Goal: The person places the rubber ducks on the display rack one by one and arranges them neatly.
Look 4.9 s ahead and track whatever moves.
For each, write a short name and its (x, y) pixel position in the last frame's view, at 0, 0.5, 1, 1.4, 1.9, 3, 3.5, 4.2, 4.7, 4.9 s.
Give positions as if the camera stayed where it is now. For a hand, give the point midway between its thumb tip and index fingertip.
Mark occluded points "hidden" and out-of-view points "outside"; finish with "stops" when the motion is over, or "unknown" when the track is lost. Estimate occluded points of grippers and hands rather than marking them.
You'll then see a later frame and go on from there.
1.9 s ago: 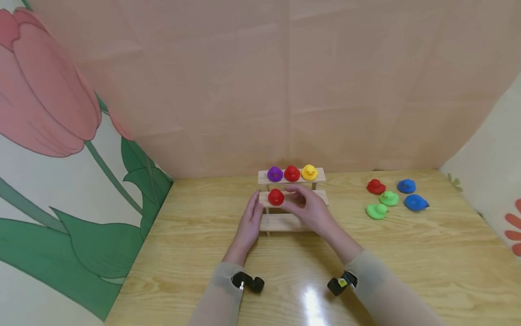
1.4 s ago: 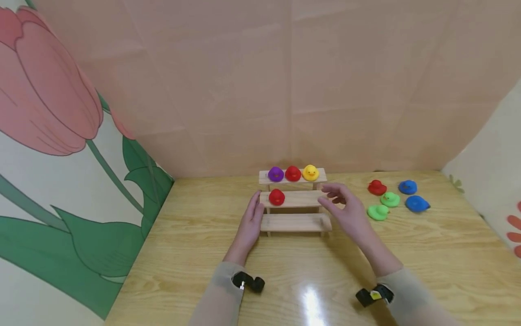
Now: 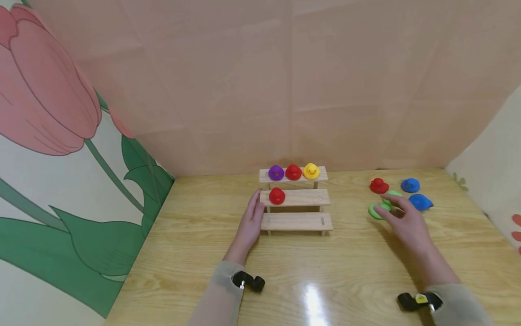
green rubber duck: (379, 211) (380, 210) (376, 212) (373, 215) (374, 213) (371, 217) (370, 216) (365, 212) (344, 204) (334, 201)
right hand: (388, 201) (386, 205) (383, 208) (381, 212) (379, 210) (383, 214) (380, 214) (376, 211) (354, 203) (344, 200)

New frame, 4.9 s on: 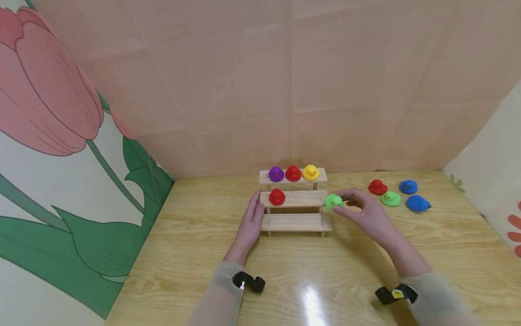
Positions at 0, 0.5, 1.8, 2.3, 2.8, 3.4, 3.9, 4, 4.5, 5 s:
green rubber duck: (334, 202) (311, 197) (295, 196) stops
right hand: (343, 201) (321, 196) (303, 196) (303, 196) (308, 197) (356, 188) (387, 188) (391, 189) (398, 191) unknown

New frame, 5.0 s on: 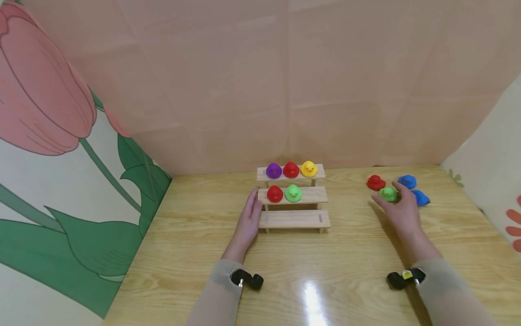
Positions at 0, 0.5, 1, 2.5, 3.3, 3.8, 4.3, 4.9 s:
green rubber duck: (388, 195) (387, 195) (387, 194) (368, 194) (339, 192) (321, 192) (313, 193) (311, 194)

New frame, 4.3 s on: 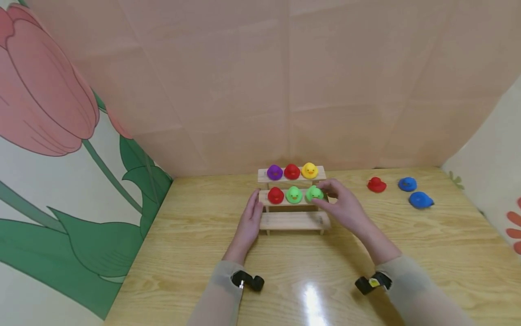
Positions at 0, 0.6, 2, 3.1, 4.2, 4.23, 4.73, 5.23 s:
right hand: (324, 193) (322, 193) (334, 191) (385, 179) (385, 179) (385, 179) (380, 180) (379, 181)

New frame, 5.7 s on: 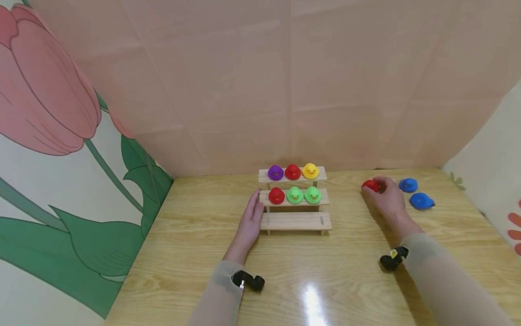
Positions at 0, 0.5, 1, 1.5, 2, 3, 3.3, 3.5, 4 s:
red rubber duck: (370, 187) (369, 189) (361, 194) (352, 200) (344, 208) (304, 220) (292, 220) (286, 221) (281, 220)
right hand: (380, 182) (378, 186) (371, 192) (361, 199) (352, 209) (312, 223) (301, 224) (295, 224) (289, 221)

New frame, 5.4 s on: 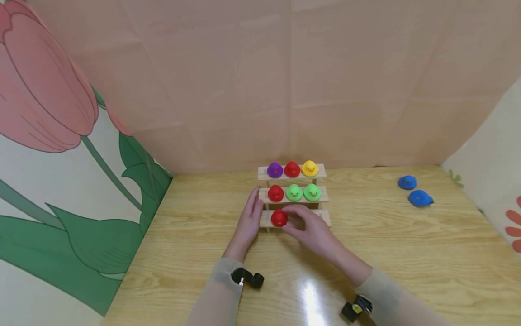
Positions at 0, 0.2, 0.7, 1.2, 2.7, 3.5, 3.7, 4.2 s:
right hand: (292, 219) (300, 220) (334, 212) (378, 198) (442, 191) (435, 193) stops

